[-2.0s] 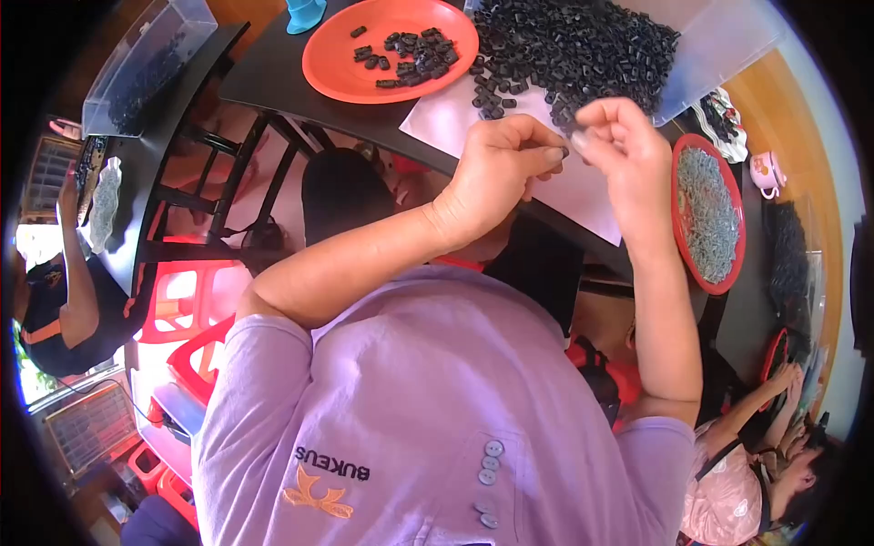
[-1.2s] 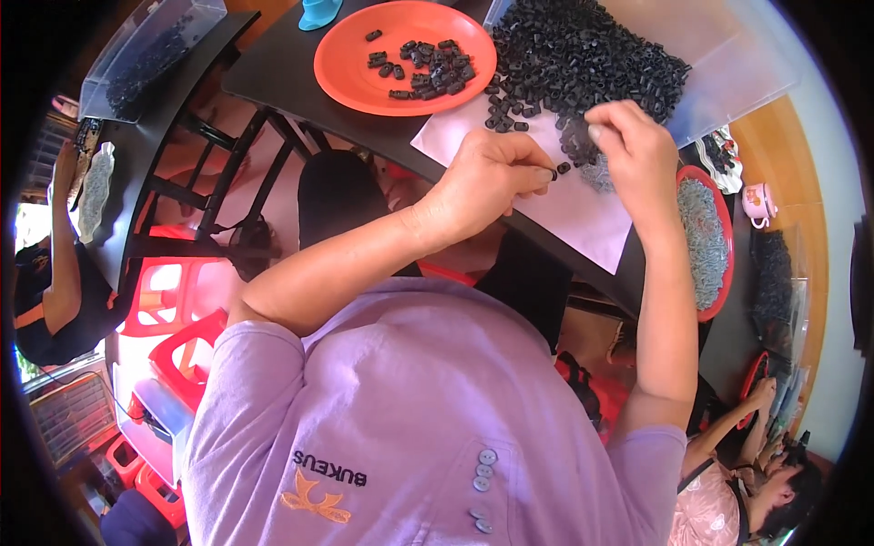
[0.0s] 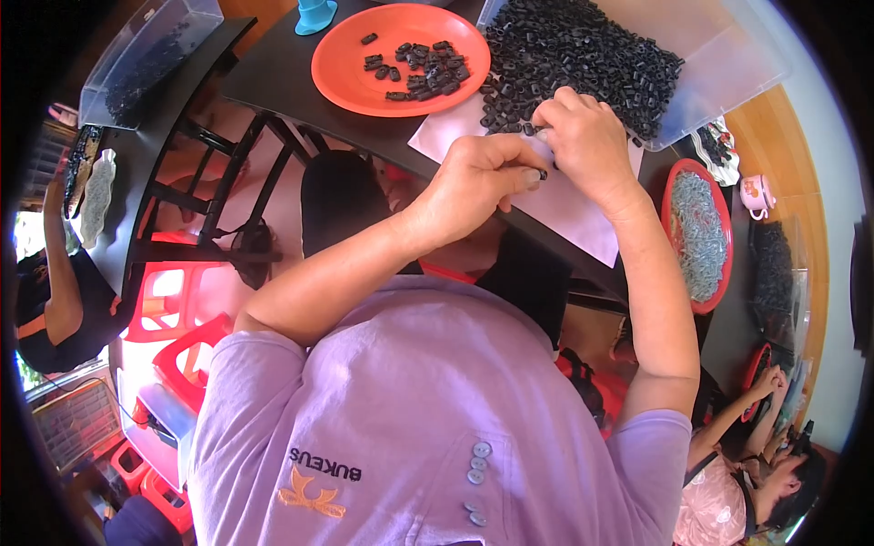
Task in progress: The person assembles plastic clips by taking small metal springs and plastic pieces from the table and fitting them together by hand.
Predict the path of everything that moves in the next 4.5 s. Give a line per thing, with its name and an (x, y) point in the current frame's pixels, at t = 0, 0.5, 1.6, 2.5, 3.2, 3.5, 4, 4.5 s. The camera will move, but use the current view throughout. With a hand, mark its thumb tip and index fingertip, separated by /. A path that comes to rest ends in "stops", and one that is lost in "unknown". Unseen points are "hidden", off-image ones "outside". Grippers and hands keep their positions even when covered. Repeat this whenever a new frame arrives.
black plastic clip piece: (542, 175) (536, 133) (547, 144) (552, 147) (548, 149) (551, 152) stops
left hand: (537, 184)/(539, 180) (527, 118)/(536, 121) (541, 140)/(546, 142) (542, 147)/(544, 154) (542, 151)/(542, 154) (542, 156)/(540, 160) (545, 158)/(547, 161) (540, 159)/(543, 167)
right hand: (552, 127)/(545, 121) (545, 145)/(549, 141) (565, 147)/(557, 135) (569, 141)/(567, 127) (567, 147)/(558, 133) (572, 157)/(558, 141) (574, 153)/(560, 137) (557, 154)/(548, 143)

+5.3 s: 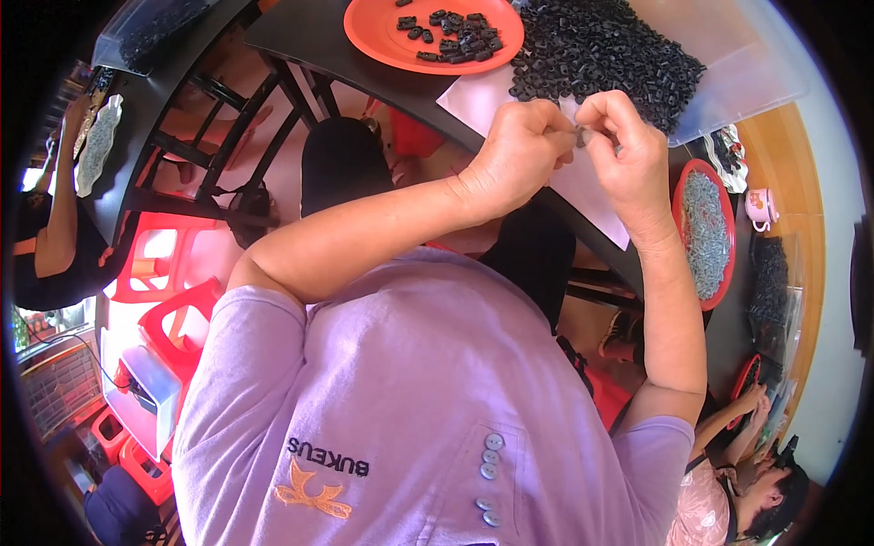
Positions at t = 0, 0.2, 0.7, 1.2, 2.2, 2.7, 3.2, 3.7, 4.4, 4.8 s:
black plastic clip piece: (579, 136) (581, 141) (582, 139) hidden hidden hidden (518, 36) hidden hidden hidden
left hand: (570, 140)/(571, 144) (566, 142)/(561, 155) (575, 141)/(571, 149) (574, 139)/(572, 148) (561, 134)/(564, 143) (567, 137)/(576, 142) (512, 41)/(512, 42) (590, 158)/(600, 156) (624, 164)/(616, 169) (572, 133)/(566, 128)
right hand: (598, 132)/(589, 113) (595, 136)/(587, 125) (605, 134)/(594, 119) (587, 139)/(579, 131) (575, 138)/(566, 126) (571, 136)/(578, 123) (631, 151)/(628, 135) (650, 181)/(650, 169) (635, 182)/(637, 169) (636, 175)/(641, 169)

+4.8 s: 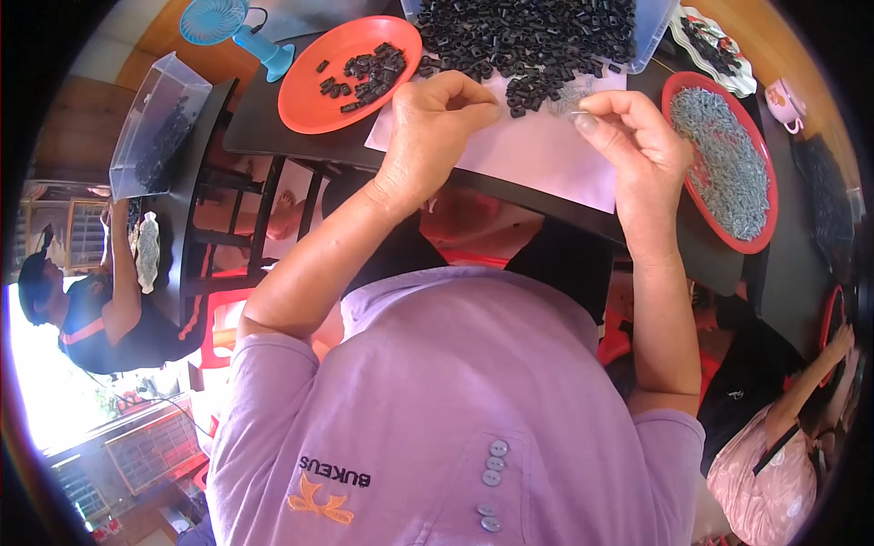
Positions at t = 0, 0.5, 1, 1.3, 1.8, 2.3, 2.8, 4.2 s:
black plastic clip piece: hidden hidden hidden (510, 123) (515, 121) (526, 137) (511, 114) (516, 112)
small metal spring: (579, 113) (571, 117) (569, 119) (570, 121) (559, 121) (530, 135) hidden hidden
left hand: (499, 110)/(496, 109) (508, 115)/(511, 107) (530, 125)/(523, 110) (511, 132)/(513, 115) (505, 125)/(509, 116) (521, 133)/(530, 139) (507, 119)/(515, 125) (508, 115)/(517, 122)
right hand: (583, 121)/(585, 112) (575, 124)/(578, 119) (572, 127)/(575, 119) (574, 131)/(576, 123) (565, 133)/(567, 126) (543, 147)/(535, 132) (564, 121)/(559, 117) (526, 105)/(523, 108)

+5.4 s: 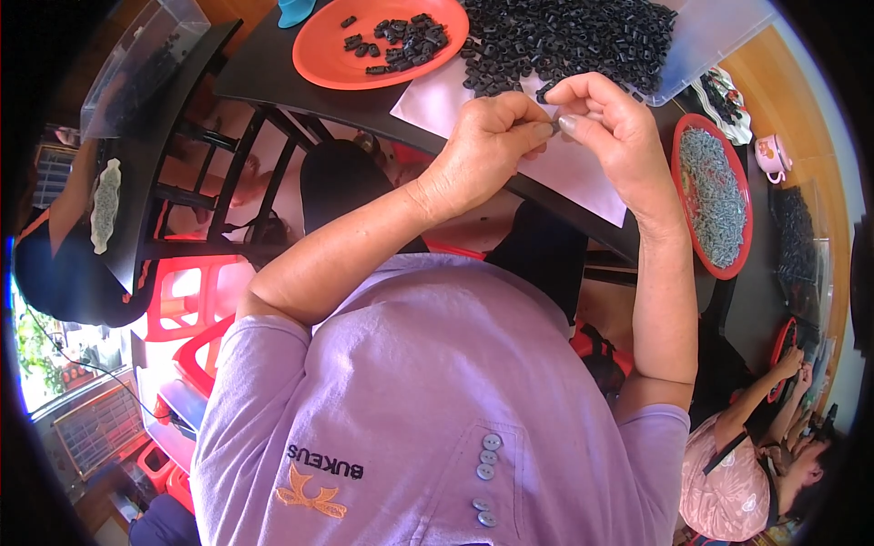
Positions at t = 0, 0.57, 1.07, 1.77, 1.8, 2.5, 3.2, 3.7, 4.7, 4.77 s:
left hand: (548, 131)/(545, 138) (548, 128)/(546, 139) (547, 127)/(547, 138) (550, 129)/(548, 140) (549, 130)/(548, 141) (554, 132)/(547, 136) (549, 132)/(546, 135) (542, 115)/(548, 123) (534, 119)/(545, 124) (532, 121)/(543, 124)
right hand: (564, 118)/(553, 102) (565, 117)/(560, 104) (568, 118)/(562, 104) (583, 125)/(563, 108) (582, 125)/(563, 108) (581, 124)/(564, 109) (573, 125)/(561, 107) (545, 117)/(541, 95) (545, 129)/(533, 107) (541, 127)/(529, 102)

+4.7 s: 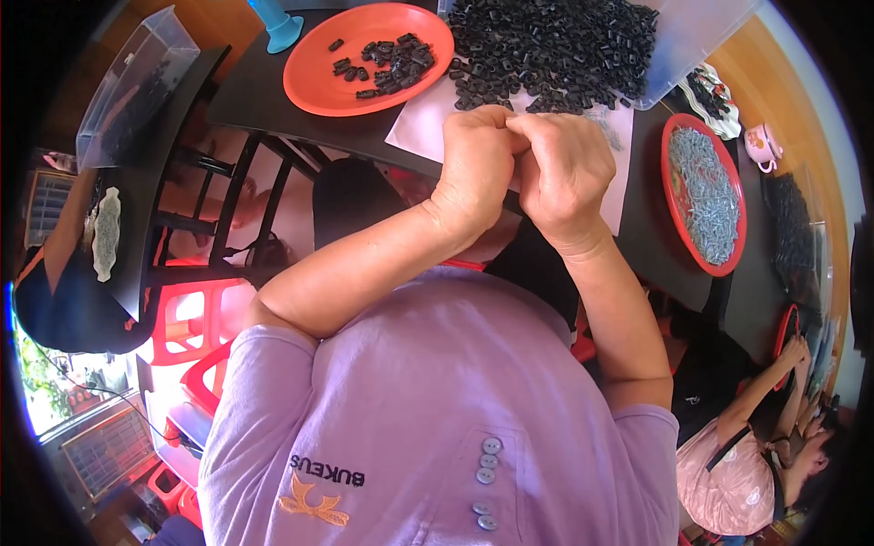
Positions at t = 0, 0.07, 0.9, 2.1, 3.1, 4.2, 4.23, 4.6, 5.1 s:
small metal spring: hidden hidden hidden (603, 151) (604, 137) (600, 133) (601, 133) (599, 134) (605, 129)
left hand: (521, 133)/(533, 137) (520, 135)/(531, 137) (550, 123)/(568, 110) (551, 148)/(567, 140) (596, 145)/(595, 135) (589, 141)/(586, 139) (590, 141)/(586, 140) (587, 132)/(582, 136) (597, 133)/(593, 134)
right hand: (533, 142)/(519, 123) (529, 141)/(515, 118) outside/(638, 544) (612, 161)/(613, 143) (614, 137)/(611, 120) (609, 138)/(606, 121) (610, 138)/(607, 121) (612, 146)/(616, 122) (612, 136)/(609, 119)

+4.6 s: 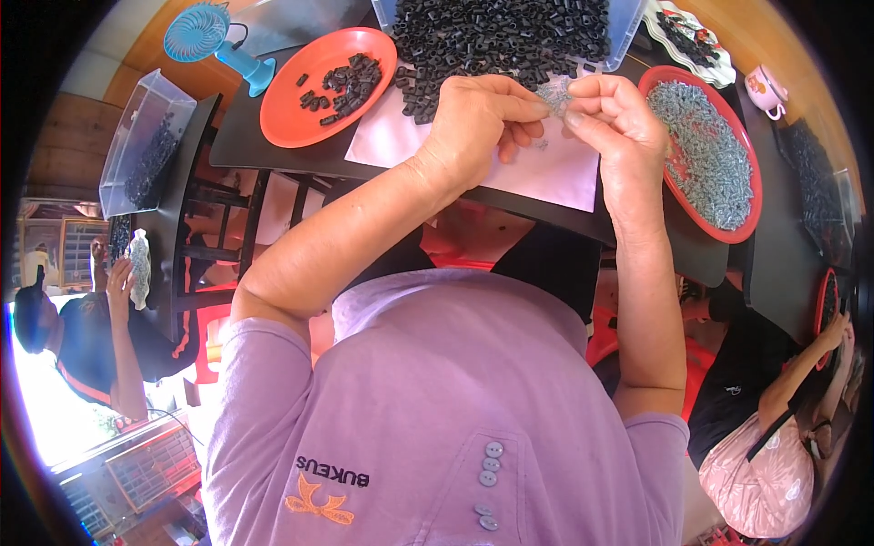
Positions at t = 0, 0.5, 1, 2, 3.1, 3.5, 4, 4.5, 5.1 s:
small metal spring: (557, 106) (561, 99) (568, 109) (565, 119) hidden hidden hidden (502, 113) (498, 131)
black plastic clip piece: hidden hidden hidden hidden hidden (460, 99) (484, 124) (499, 122) (498, 128)
left hand: (543, 107)/(541, 113) (554, 105)/(554, 108) (554, 113)/(552, 118) (558, 131)/(553, 123) (423, 124)/(423, 116) (440, 127)/(443, 117) (476, 129)/(480, 120) (490, 125)/(499, 124) (490, 127)/(504, 136)
right hand: (573, 115)/(571, 89) (568, 105)/(562, 88) (575, 109)/(569, 90) (576, 117)/(570, 93) (526, 131)/(517, 102) (524, 120)/(518, 99) (518, 121)/(511, 97) (510, 123)/(505, 100) (501, 140)/(502, 125)

